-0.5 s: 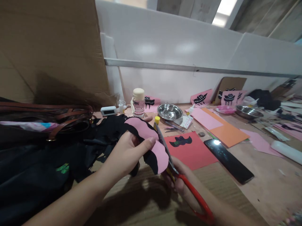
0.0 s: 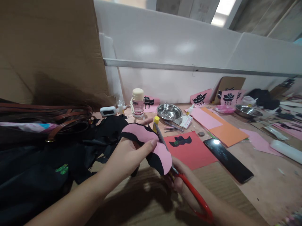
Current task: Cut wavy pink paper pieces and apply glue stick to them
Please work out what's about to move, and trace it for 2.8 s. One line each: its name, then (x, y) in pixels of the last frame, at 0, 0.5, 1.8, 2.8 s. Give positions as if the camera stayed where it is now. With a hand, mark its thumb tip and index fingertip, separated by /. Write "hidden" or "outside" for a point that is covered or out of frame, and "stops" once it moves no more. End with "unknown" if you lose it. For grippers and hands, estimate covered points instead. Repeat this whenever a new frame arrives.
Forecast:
left hand: (158, 136)/(157, 131) (157, 137)/(156, 141) (155, 139)/(150, 142) (154, 138)/(153, 134)

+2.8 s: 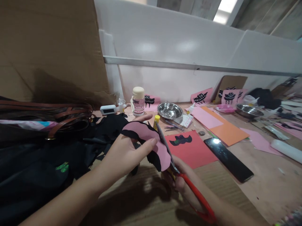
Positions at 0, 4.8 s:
left hand: (155, 137)/(154, 132) (153, 136)/(149, 143)

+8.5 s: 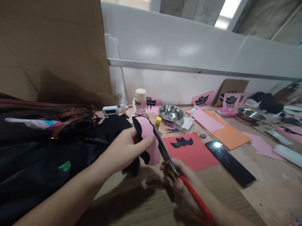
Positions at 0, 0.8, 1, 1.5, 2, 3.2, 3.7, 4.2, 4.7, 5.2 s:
wavy pink paper on black fabric: (149, 139) (148, 138) (147, 136) (149, 138) (150, 140) (152, 140) (152, 148) (152, 152) (153, 152) (156, 152)
left hand: (156, 137)/(152, 142) (156, 137)/(150, 144) (156, 135)/(151, 141) (158, 137)/(152, 143) (159, 140)/(156, 145) (160, 139)/(156, 144) (159, 140)/(156, 139) (159, 140)/(156, 139) (162, 140)/(159, 136) (163, 141)/(159, 136)

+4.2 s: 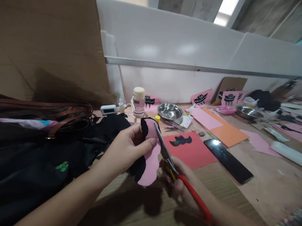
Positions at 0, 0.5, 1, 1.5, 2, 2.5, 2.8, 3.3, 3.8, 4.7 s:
wavy pink paper on black fabric: (150, 151) (151, 151) (154, 151) (153, 153) (153, 151) (155, 152) (154, 154) (156, 154) (157, 154) (161, 160)

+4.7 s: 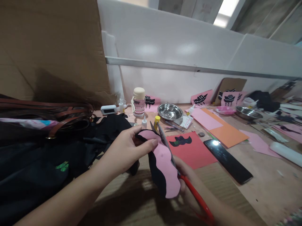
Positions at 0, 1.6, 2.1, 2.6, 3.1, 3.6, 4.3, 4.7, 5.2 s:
wavy pink paper on black fabric: (161, 160) (163, 160) (162, 160) (160, 160) (160, 159) (158, 156) (154, 148) stops
right hand: (168, 169)/(160, 162) (168, 173)/(160, 163) (172, 176)/(160, 167) (170, 177)/(160, 169) (174, 179)/(160, 168) (174, 183)/(161, 170) (178, 182)/(160, 169) (177, 181)/(159, 171) (176, 184)/(161, 174)

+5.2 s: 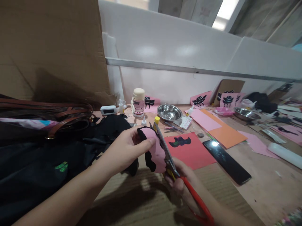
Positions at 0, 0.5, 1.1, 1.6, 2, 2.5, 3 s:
wavy pink paper on black fabric: (154, 149) (151, 147) (150, 144) (151, 150) stops
right hand: (175, 184)/(160, 174) (175, 183)/(160, 172) (174, 183)/(160, 171) (180, 187)/(158, 170) (178, 185)/(158, 168) (177, 183)/(159, 170) (175, 185)/(160, 172)

